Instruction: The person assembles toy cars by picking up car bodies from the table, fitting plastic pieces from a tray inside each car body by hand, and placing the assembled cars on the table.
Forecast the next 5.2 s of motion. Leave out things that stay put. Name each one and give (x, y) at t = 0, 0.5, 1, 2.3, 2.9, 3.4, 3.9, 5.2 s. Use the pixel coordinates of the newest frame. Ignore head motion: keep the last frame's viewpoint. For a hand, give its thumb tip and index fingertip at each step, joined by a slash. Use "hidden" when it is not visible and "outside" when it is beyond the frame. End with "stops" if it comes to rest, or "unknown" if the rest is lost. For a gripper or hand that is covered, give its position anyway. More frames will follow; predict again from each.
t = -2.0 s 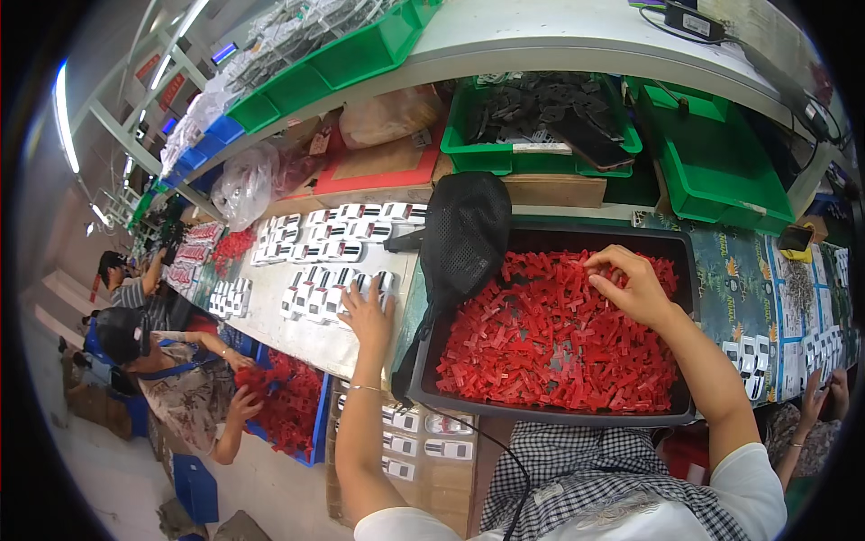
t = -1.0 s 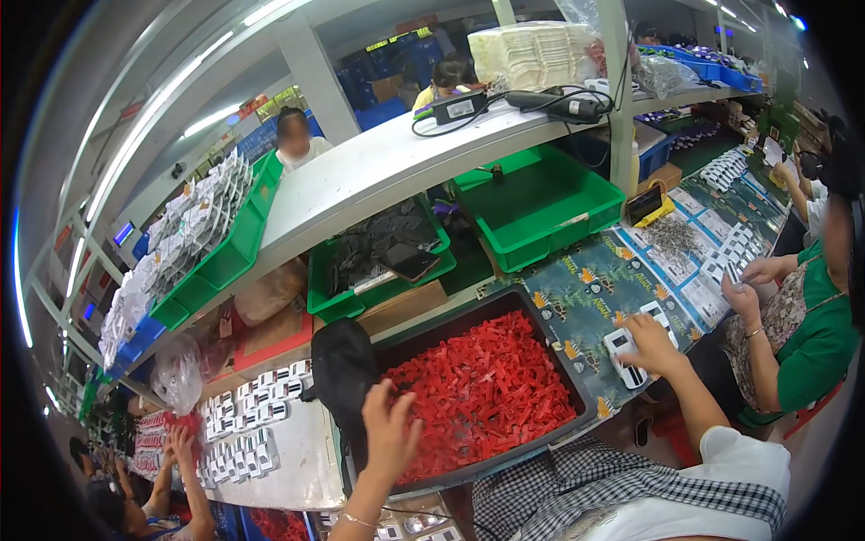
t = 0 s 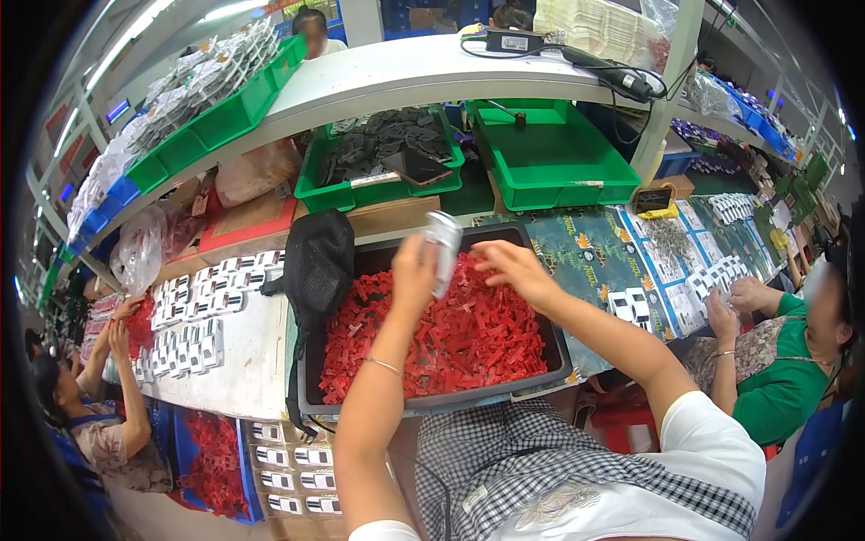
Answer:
white toy car body: (441, 253) (403, 248) (419, 255) (427, 254) (433, 263) stops
left hand: (431, 244)/(428, 243) (392, 244)/(393, 245) (402, 251)/(406, 245) (393, 248)/(409, 241) (411, 251)/(416, 244) (416, 253)/(420, 245) (404, 251)/(411, 241) (418, 251)/(412, 238)
right hand: (490, 249)/(475, 249) (436, 293)/(429, 287) (419, 257)/(422, 247) (426, 260)/(424, 248) (428, 255)/(426, 240) (426, 257)/(425, 225) (423, 261)/(425, 259) (425, 252)/(420, 251)

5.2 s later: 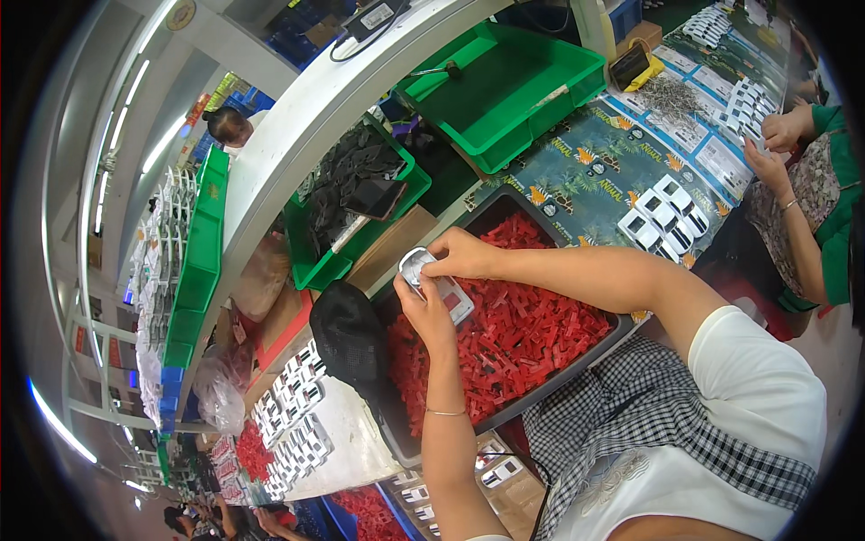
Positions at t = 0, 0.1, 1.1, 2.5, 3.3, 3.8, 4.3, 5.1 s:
white toy car body: (435, 285) (435, 286) (346, 365) (332, 440) stops
white toy car body: (639, 231) (639, 231) (639, 231) (561, 237) (418, 263) (420, 271) (428, 275) (427, 281)
left hand: (422, 275)/(411, 265) (423, 275)/(410, 265) (326, 372)/(320, 354) (541, 311)/(515, 266) (387, 281)/(408, 253) (382, 288)/(407, 261) (405, 278)/(421, 259) (405, 282)/(419, 264)
right hand: (428, 274)/(425, 272) (428, 274)/(426, 273) (556, 235)/(544, 210) (602, 211)/(577, 213) (523, 289)/(522, 279) (513, 284)/(512, 277) (437, 281)/(425, 274) (454, 291)/(448, 291)

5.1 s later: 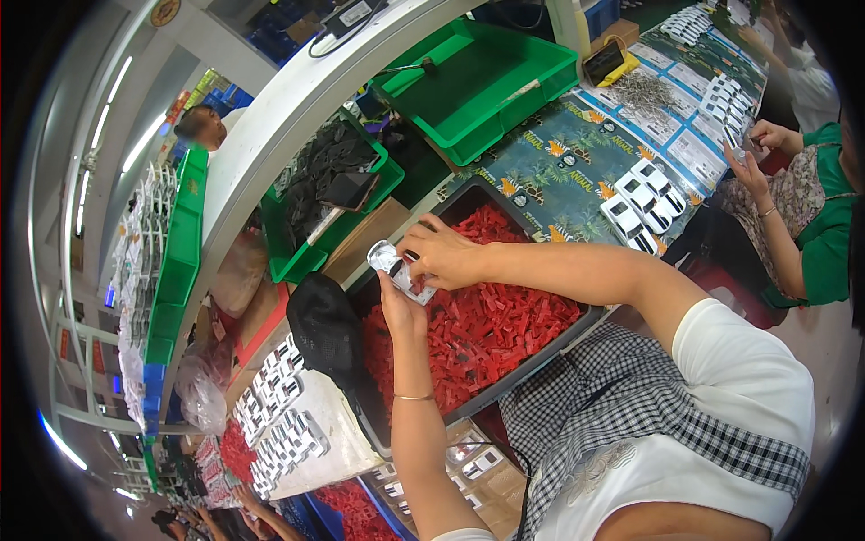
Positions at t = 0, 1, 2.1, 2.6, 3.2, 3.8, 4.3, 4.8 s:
white toy car body: (401, 272) (416, 274) (423, 281) (422, 280) (309, 406) hidden hidden hidden
left hand: (379, 272)/(393, 255) (398, 265)/(403, 252) (412, 270)/(412, 258) (413, 269)/(412, 256) (329, 406)/(300, 402) (285, 412)/(268, 400) unknown
right hand: (428, 280)/(422, 279) (418, 267)/(412, 260) (416, 269)/(405, 249) (414, 269)/(408, 250) (615, 209)/(608, 191) (634, 234)/(621, 204) (635, 247)/(627, 212) (643, 241)/(635, 218)

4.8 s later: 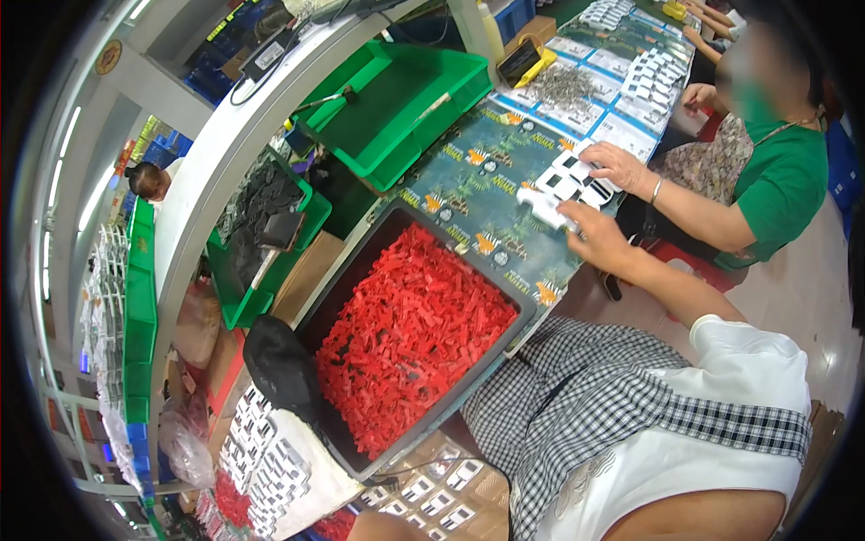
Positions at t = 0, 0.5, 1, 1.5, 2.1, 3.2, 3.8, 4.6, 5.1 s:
white toy car body: (549, 210) (448, 307) (344, 318) (352, 310) (345, 313) (352, 312) (349, 312) (355, 313) (360, 313)
left hand: outside (446, 323)/(405, 284) (324, 309)/(332, 301) (318, 311)/(340, 290) (314, 316)/(333, 295) (321, 313)/(339, 293) (320, 313)/(334, 292) (335, 305)/(338, 292) (348, 302)/(350, 295)
right hand: (575, 232)/(562, 212) (463, 264)/(444, 265) (407, 304)/(405, 300) (349, 313)/(344, 303) (371, 320)/(368, 314) (360, 319)/(357, 317) (360, 312)/(355, 303) (348, 302)/(334, 290) (349, 303)/(339, 282)

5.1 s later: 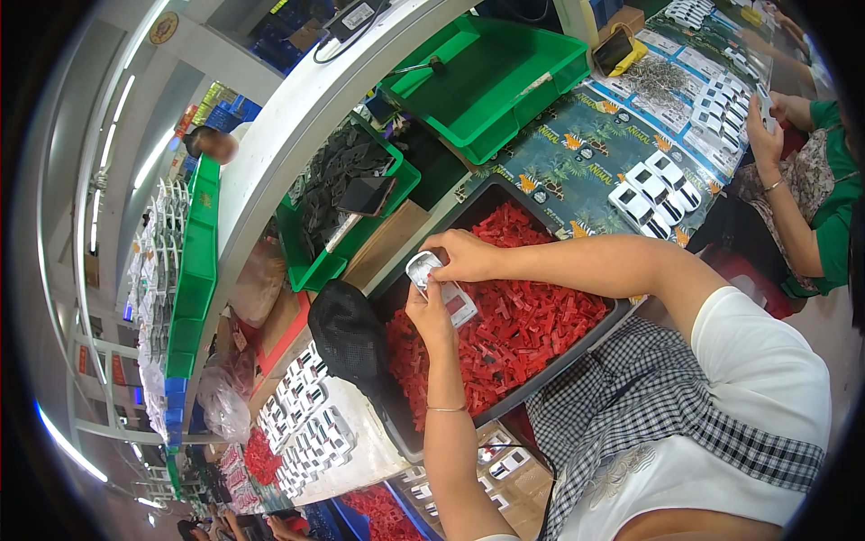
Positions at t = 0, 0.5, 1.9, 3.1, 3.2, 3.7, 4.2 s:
white toy car body: (441, 288) (443, 286) (346, 422) stops
white toy car body: (630, 204) (630, 204) (642, 227) (420, 295) (422, 298) (470, 300) (455, 283)
right hand: (433, 277)/(424, 254) (436, 275)/(429, 255) (663, 203)/(654, 203) (501, 274)/(500, 269) (502, 275)/(497, 268) (454, 285)/(446, 276) (471, 290)/(465, 282)

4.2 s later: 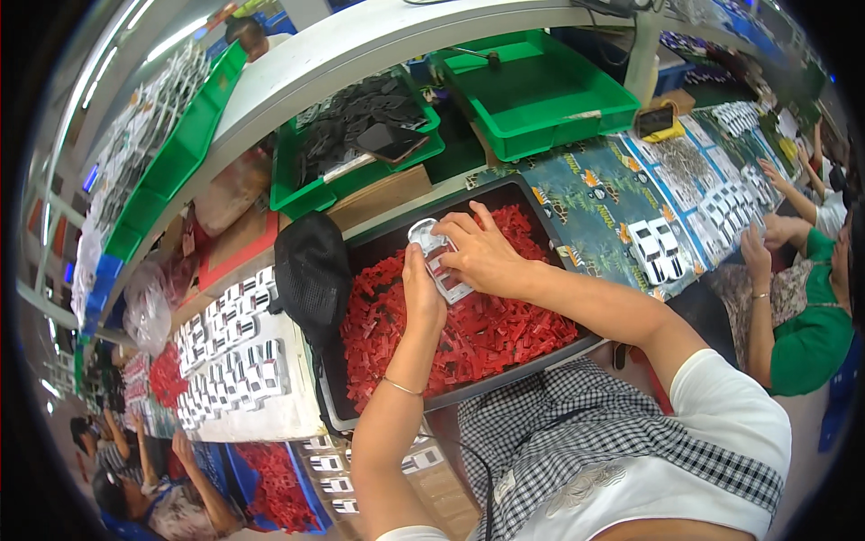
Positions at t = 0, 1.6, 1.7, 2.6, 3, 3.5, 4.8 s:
white toy car body: (442, 261) (456, 269) (455, 270) (361, 287) (291, 358) (263, 372) hidden
white toy car body: hidden (612, 257) (612, 257) (612, 257) (612, 257) (612, 257) (446, 244)
red plastic insert: (447, 253) (450, 256) (451, 254) (361, 280) hidden hidden hidden
left hand: (412, 245)/(428, 234) (450, 253)/(450, 242) (450, 255)/(449, 244) (358, 283)/(347, 274) (310, 364)/(286, 351) (273, 375)/(251, 365) (418, 224)/(458, 235)
right hand: (454, 274)/(453, 263) (453, 250)/(443, 228) (452, 251)/(444, 230) (516, 220)/(512, 193) (626, 280)/(625, 254) (630, 302)/(631, 271) (536, 318)/(515, 301)

